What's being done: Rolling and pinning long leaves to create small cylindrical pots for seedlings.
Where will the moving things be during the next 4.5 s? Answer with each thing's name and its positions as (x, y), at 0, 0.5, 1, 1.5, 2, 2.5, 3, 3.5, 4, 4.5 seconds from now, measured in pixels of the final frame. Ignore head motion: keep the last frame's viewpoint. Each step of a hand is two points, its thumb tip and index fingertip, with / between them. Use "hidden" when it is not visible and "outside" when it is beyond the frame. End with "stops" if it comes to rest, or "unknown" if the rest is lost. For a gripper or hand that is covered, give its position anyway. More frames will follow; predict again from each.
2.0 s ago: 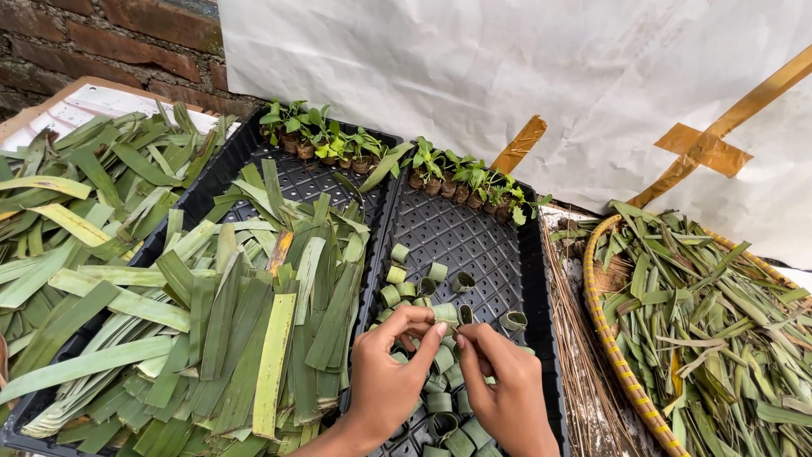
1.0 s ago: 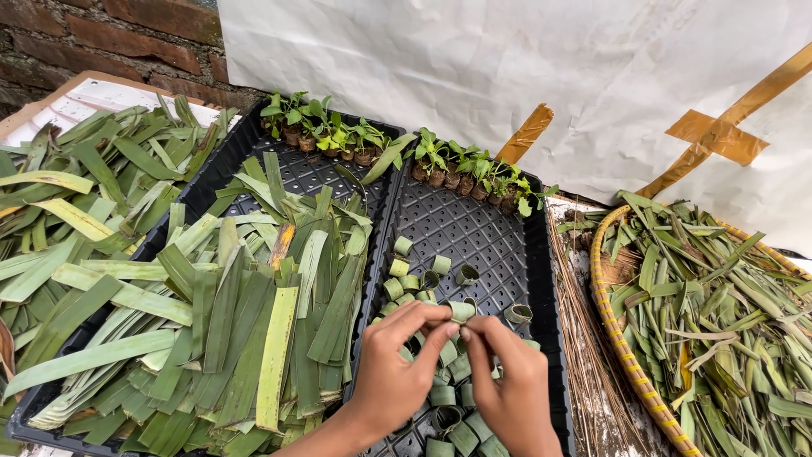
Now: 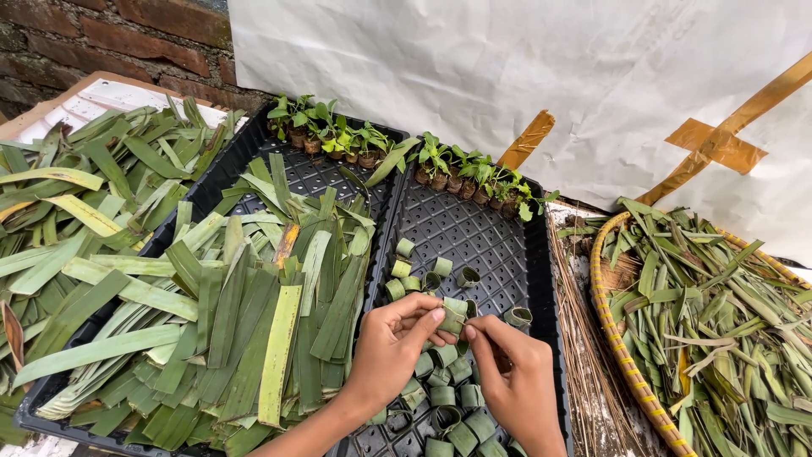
left hand: (444, 314)/(453, 317) (443, 316)/(452, 323) (441, 318)/(446, 320) (440, 318)/(445, 319) (439, 315)/(447, 324) (436, 316)/(444, 330) (436, 319)/(444, 331) (434, 313)/(442, 320) (440, 315)/(447, 318) (441, 316)/(451, 319)

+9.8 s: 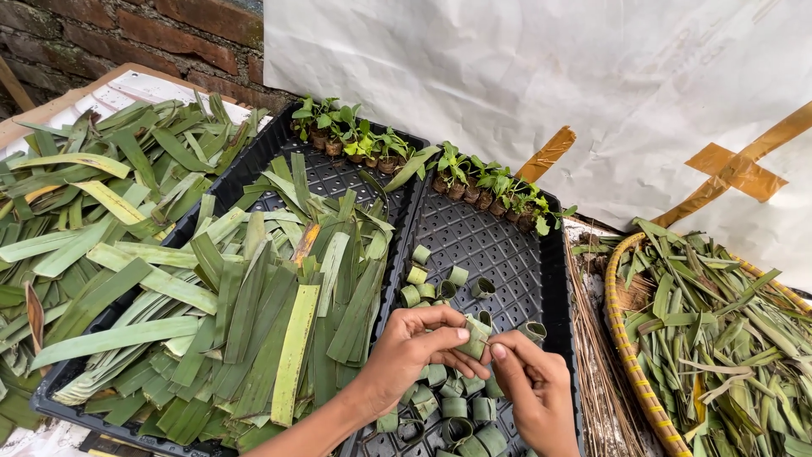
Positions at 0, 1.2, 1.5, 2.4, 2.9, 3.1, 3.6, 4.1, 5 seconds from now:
pale green rolled leaf ring: (475, 338) (475, 324) (475, 320) (471, 325) (469, 320) (473, 324) (462, 321) (473, 323) (472, 326)
left hand: (471, 334)/(474, 344) (471, 336)/(480, 329) (473, 332)/(481, 326) (480, 336)/(481, 338) (470, 336)/(468, 340) (468, 340)/(460, 360) (468, 327)/(455, 339) (477, 334)/(466, 350) (467, 355)/(485, 349)
right hand: (497, 347)/(483, 369) (486, 338)/(481, 357) (485, 336)/(480, 356) (482, 340)/(481, 360) (481, 347)/(472, 350) (485, 347)/(485, 364) (491, 341)/(477, 342) (488, 342)/(479, 343) (503, 333)/(496, 316)

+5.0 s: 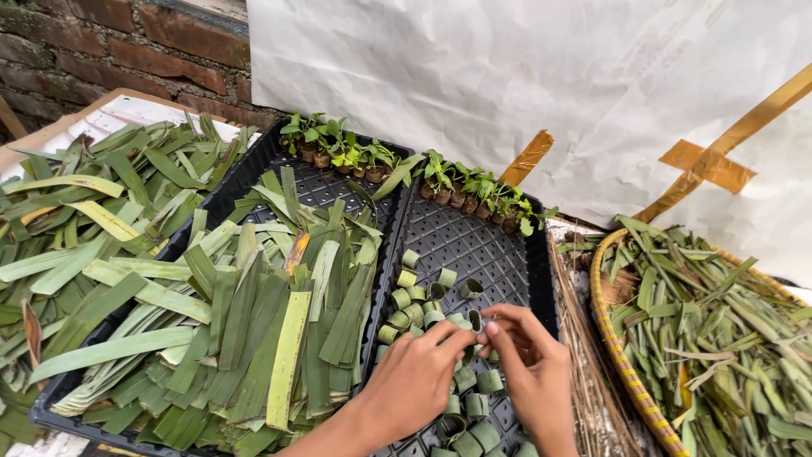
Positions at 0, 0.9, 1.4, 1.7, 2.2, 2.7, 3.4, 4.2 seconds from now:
yellow-green leaf strip: (287, 359) (283, 358) (318, 338) (402, 330) (489, 347) (467, 346) (469, 345) (450, 342)
left hand: (455, 353)/(472, 347) (283, 378)/(281, 338) (315, 377)/(304, 332) (371, 368)/(382, 329) (476, 364)/(493, 352) (465, 341)/(477, 332) (459, 343)/(466, 349) (441, 332)/(455, 309)
right hand: (489, 330)/(482, 314) (292, 326)/(298, 295) (336, 296)/(339, 304) (442, 294)/(448, 313) (516, 325)/(530, 305) (493, 341)/(490, 324) (486, 342)/(487, 321) (451, 370)/(453, 338)

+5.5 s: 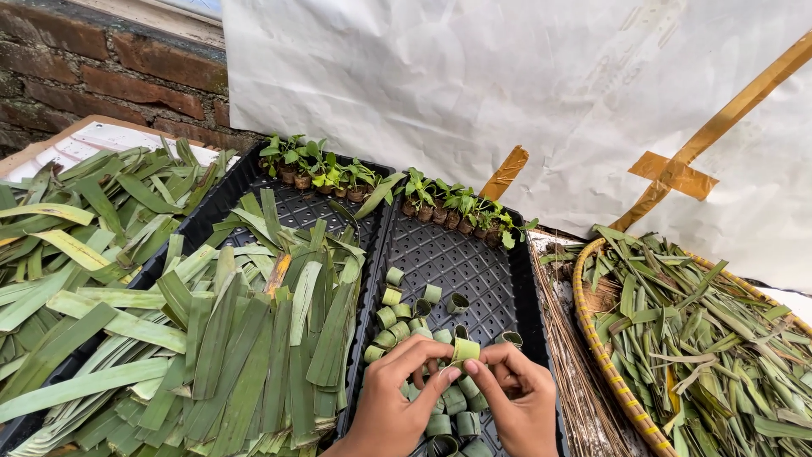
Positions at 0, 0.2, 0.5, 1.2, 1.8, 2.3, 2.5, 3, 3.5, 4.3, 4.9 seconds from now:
yellow-green leaf strip: (464, 352) (460, 353) (439, 336) (450, 352) (439, 346) (441, 345) (441, 344) (443, 346) (444, 353) (440, 344) (438, 355)
left hand: (457, 369)/(456, 361) (454, 365)/(455, 364) (432, 345)/(436, 346) (443, 366)/(440, 364) (435, 361)/(431, 355) (441, 365)/(435, 363) (441, 366)/(435, 360) (441, 368)/(439, 357) (445, 377)/(444, 366) (435, 352)/(437, 347) (428, 354)/(436, 350)
right hand: (468, 363)/(474, 373) (462, 363)/(471, 378) (475, 356)/(458, 356) (460, 373)/(466, 366) (456, 370)/(451, 372) (459, 373)/(456, 378) (459, 374)/(456, 379) (458, 374)/(456, 378) (458, 380)/(451, 383) (459, 365)/(456, 373) (454, 365)/(451, 375)

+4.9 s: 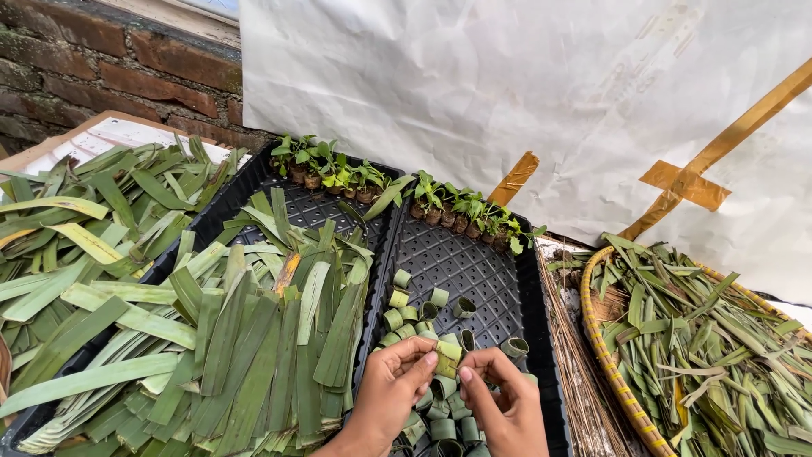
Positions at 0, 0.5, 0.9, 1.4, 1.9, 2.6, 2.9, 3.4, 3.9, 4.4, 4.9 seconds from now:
left hand: (436, 357)/(444, 352) (441, 362)/(445, 361) (441, 364)/(446, 368) (436, 354)/(444, 367) (448, 362)/(454, 358) (446, 362)/(450, 368) (439, 358)/(453, 355) (447, 366)/(461, 355) (447, 363)/(458, 357) (438, 356)/(447, 361) (441, 358)/(449, 358)
right hand: (462, 368)/(459, 378) (464, 367)/(462, 384) (461, 372)/(462, 392) (458, 367)/(458, 383) (472, 362)/(467, 374) (466, 374)/(462, 389) (464, 372)/(458, 382) (470, 367)/(466, 374) (471, 366)/(466, 362) (461, 366)/(458, 373) (462, 365)/(458, 374)

